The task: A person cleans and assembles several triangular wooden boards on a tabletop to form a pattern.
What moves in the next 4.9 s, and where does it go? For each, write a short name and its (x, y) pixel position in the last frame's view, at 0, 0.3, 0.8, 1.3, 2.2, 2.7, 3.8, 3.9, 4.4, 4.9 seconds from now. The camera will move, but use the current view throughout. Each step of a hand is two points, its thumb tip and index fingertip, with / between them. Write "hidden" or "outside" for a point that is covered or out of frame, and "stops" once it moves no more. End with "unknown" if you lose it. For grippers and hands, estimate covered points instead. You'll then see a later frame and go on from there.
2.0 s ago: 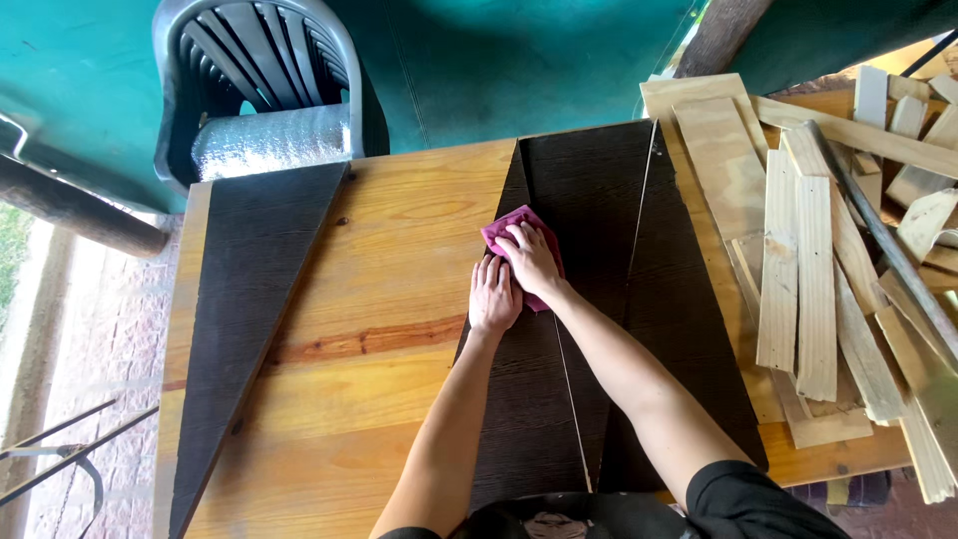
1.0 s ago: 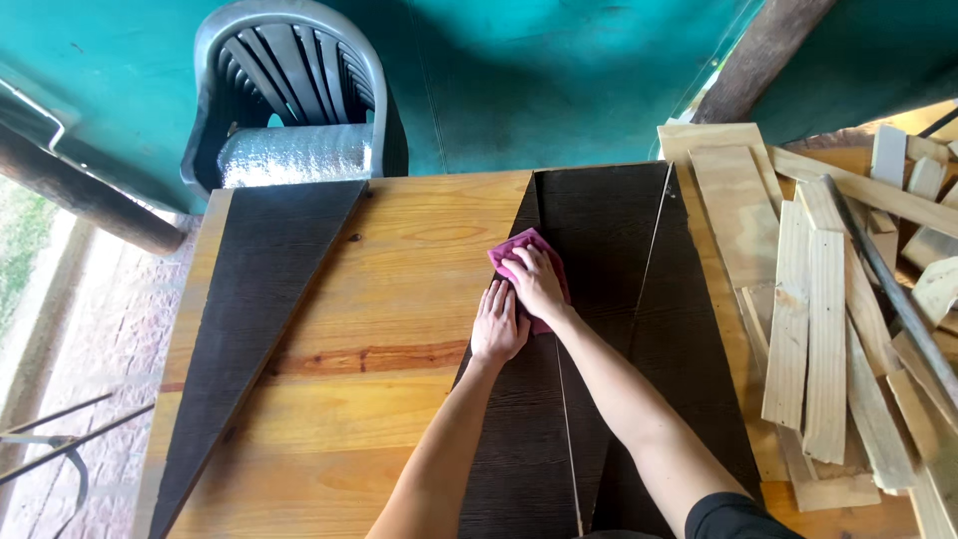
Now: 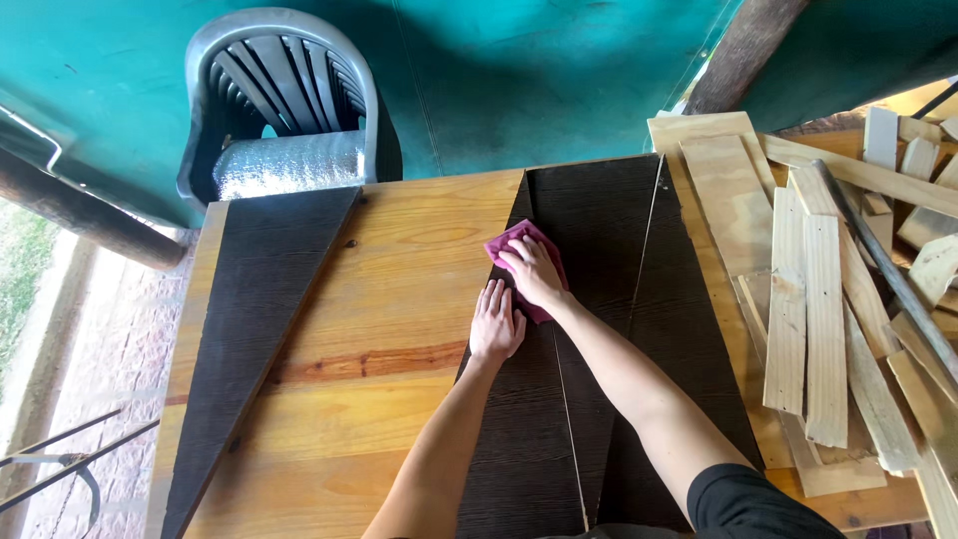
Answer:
magenta cleaning cloth: (527, 260) (535, 269) (525, 253) (548, 262) (545, 233) (541, 245) (543, 219) (541, 215) stops
left hand: (519, 312)/(510, 287) (520, 313)/(512, 287) (521, 311)/(511, 287) (525, 298)/(517, 281) (525, 286)/(520, 267) (526, 287)/(519, 266) (535, 282)/(519, 258) stops
right hand: (506, 267)/(499, 252) (515, 273)/(507, 260) (506, 256)/(499, 244) (530, 266)/(521, 251) (527, 235)/(519, 221) (524, 251)/(514, 236) (531, 227)/(523, 210) (528, 223)/(520, 207) (534, 216)/(530, 200) (541, 221)/(528, 202)

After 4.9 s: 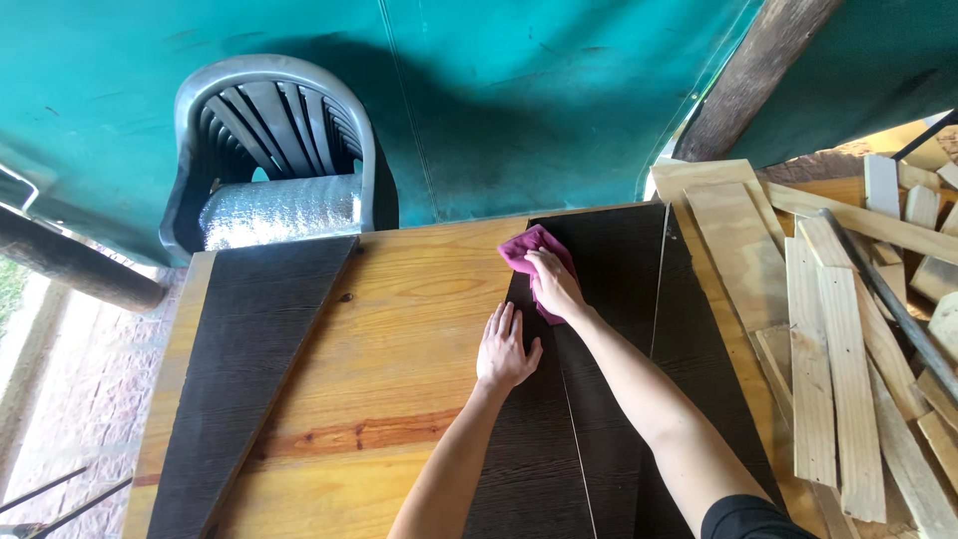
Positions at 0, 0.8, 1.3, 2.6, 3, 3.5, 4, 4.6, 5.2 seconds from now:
magenta cleaning cloth: (539, 260) (548, 264) (545, 242) (543, 279) (559, 323) (570, 400) (579, 446) (611, 464) (632, 472)
left hand: (539, 339)/(520, 310) (545, 328)/(527, 299) (555, 326)/(534, 299) (544, 322)/(534, 299) (557, 353)/(557, 343) (520, 456)/(515, 442) (532, 493)/(522, 471) (562, 497)/(546, 470) (591, 506)/(566, 474)
right hand: (537, 273)/(524, 254) (545, 276)/(533, 261) (539, 251)/(529, 236) (547, 293)/(533, 283) (557, 345)/(544, 327) (587, 417)/(572, 401) (594, 463)/(578, 444) (625, 474)/(609, 456) (650, 479)/(635, 461)

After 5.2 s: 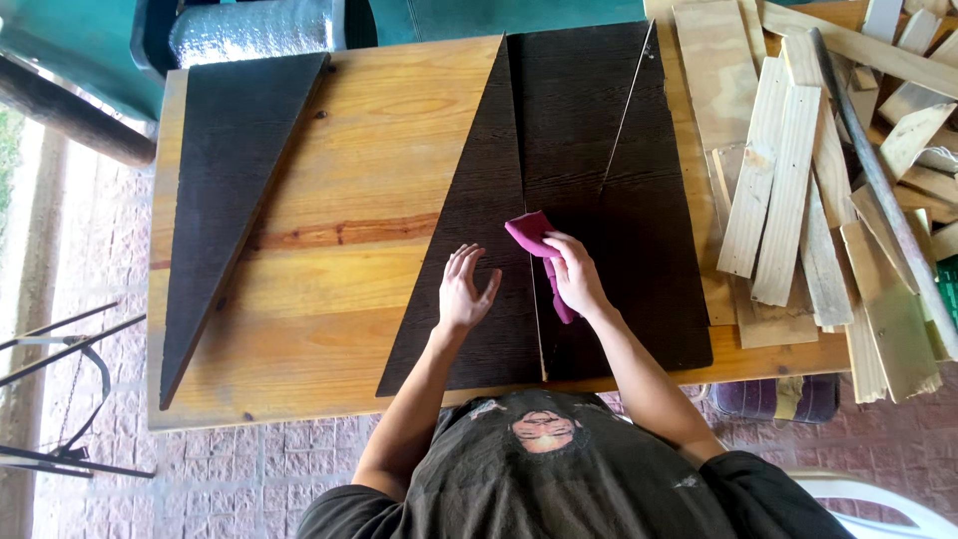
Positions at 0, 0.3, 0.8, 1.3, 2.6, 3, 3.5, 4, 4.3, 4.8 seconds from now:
magenta cleaning cloth: (539, 247) (552, 251) (548, 251) (546, 255) (787, 309) (831, 306) (809, 280) (813, 285) (811, 298) (811, 298)
left hand: (501, 272)/(484, 249) (512, 269)/(494, 246) (516, 275)/(495, 253) (504, 271)/(489, 246) (694, 303)/(689, 278) (730, 310)/(733, 287) (745, 309)/(754, 274) (734, 314)/(745, 277) (714, 303)/(717, 264) (598, 299)/(585, 267)
right hand: (553, 252)/(543, 237) (565, 253)/(554, 239) (563, 254)/(548, 241) (561, 261)/(547, 246) (798, 323)/(802, 305) (840, 325)/(843, 312) (792, 295)/(796, 280) (770, 301)/(789, 280) (752, 294)/(761, 281) (647, 286)/(646, 274)

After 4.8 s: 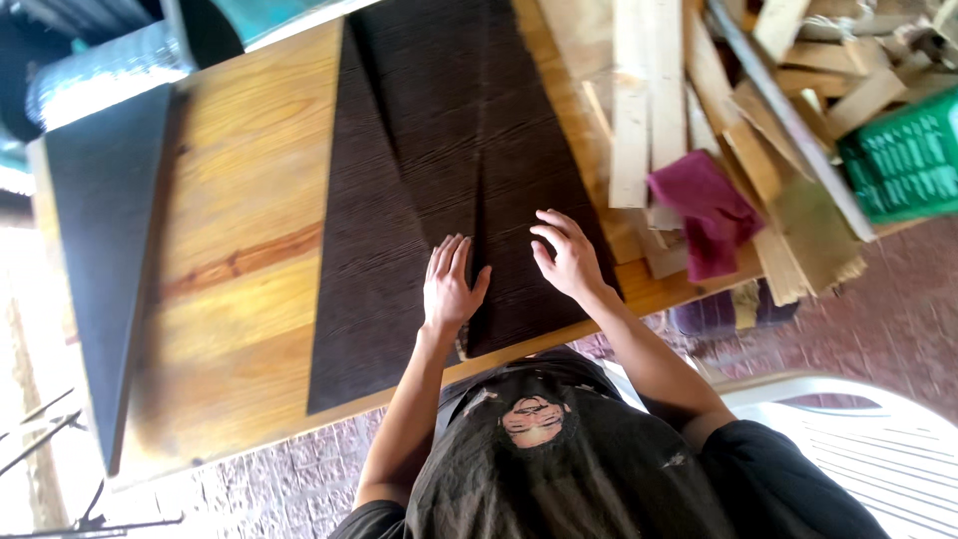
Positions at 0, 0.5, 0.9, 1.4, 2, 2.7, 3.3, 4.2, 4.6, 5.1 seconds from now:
dark triangular wooden board: (108, 225) (108, 225) (108, 225) (108, 225) (108, 225) (108, 225) (125, 226) (124, 213) (174, 213) (192, 215)
left hand: (490, 267)/(469, 238) (372, 324)/(346, 301) (364, 342)/(343, 320) (354, 314)/(331, 296) (318, 328)/(296, 317) (157, 367)/(134, 361) (147, 372)/(110, 365) (155, 365)/(93, 357) (136, 362)/(133, 356) (95, 347)/(112, 341)
right hand: (535, 242)/(530, 230) (428, 289)/(428, 276) (391, 309)/(391, 290) (377, 302)/(380, 274) (344, 319)/(343, 289) (232, 350)/(231, 321) (165, 338)/(163, 311) (162, 252)/(167, 272) (179, 247)/(204, 260) (188, 261)/(216, 269)

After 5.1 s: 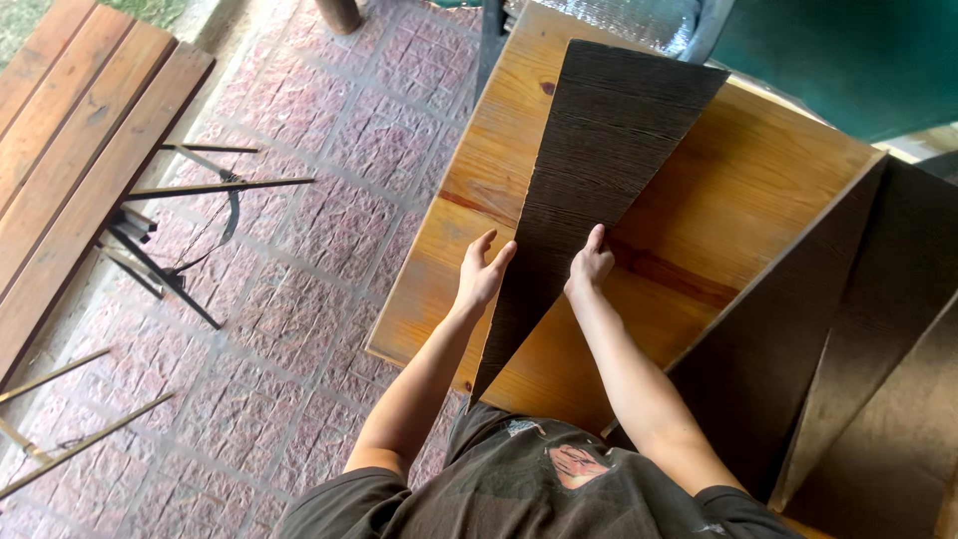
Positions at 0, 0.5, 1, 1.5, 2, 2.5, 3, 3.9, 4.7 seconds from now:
dark triangular wooden board: (596, 172) (655, 155) (725, 157) (736, 163) (716, 189) (715, 196) (712, 209) (717, 210) (719, 212)
left hand: (516, 243)/(493, 232) (571, 208)/(560, 212) (642, 223)/(619, 239) (667, 230)/(641, 250) (663, 231)/(635, 242) (665, 231)/(635, 240) (667, 234)/(636, 243) (676, 234)/(642, 245) (684, 234)/(643, 241)
right hand: (600, 222)/(589, 235) (641, 235)/(625, 245) (699, 267)/(676, 267) (712, 274)/(784, 271) (665, 287)/(700, 260) (671, 284)/(700, 258) (672, 286)/(698, 262) (679, 283)/(704, 258) (681, 281)/(706, 258)

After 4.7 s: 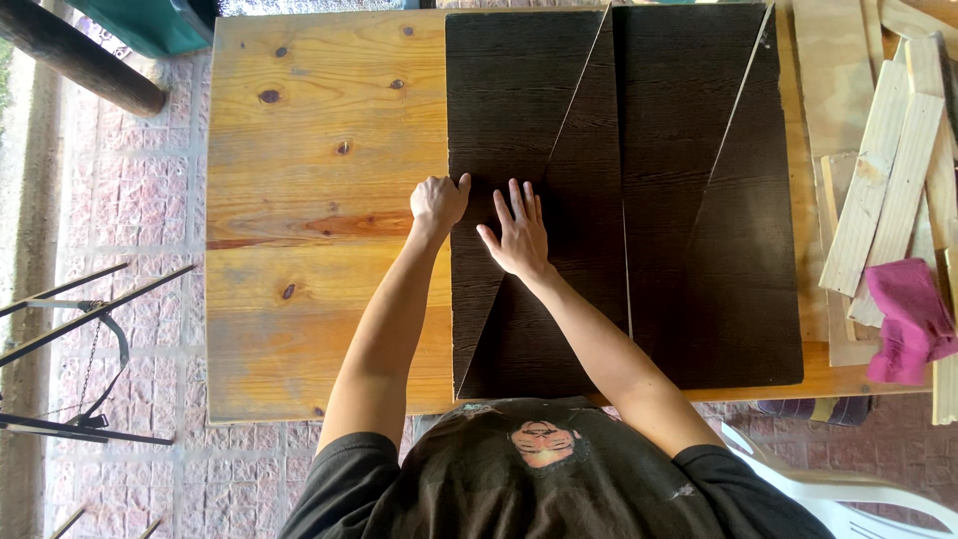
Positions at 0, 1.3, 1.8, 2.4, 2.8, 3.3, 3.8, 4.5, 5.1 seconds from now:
left hand: (470, 177)/(448, 199) (465, 186)/(443, 205) (487, 279)/(464, 245) (494, 290)/(465, 255) (498, 308)/(473, 273) (507, 334)/(497, 303) (565, 334)/(562, 306) (739, 343)/(745, 317) (826, 330)/(844, 301)
right hand: (477, 225)/(494, 191) (473, 225)/(490, 191) (482, 257)/(495, 221) (481, 260)/(494, 224) (491, 292)/(499, 256) (522, 324)/(531, 296) (620, 335)/(632, 314) (808, 371)/(828, 359) (873, 334)/(926, 327)

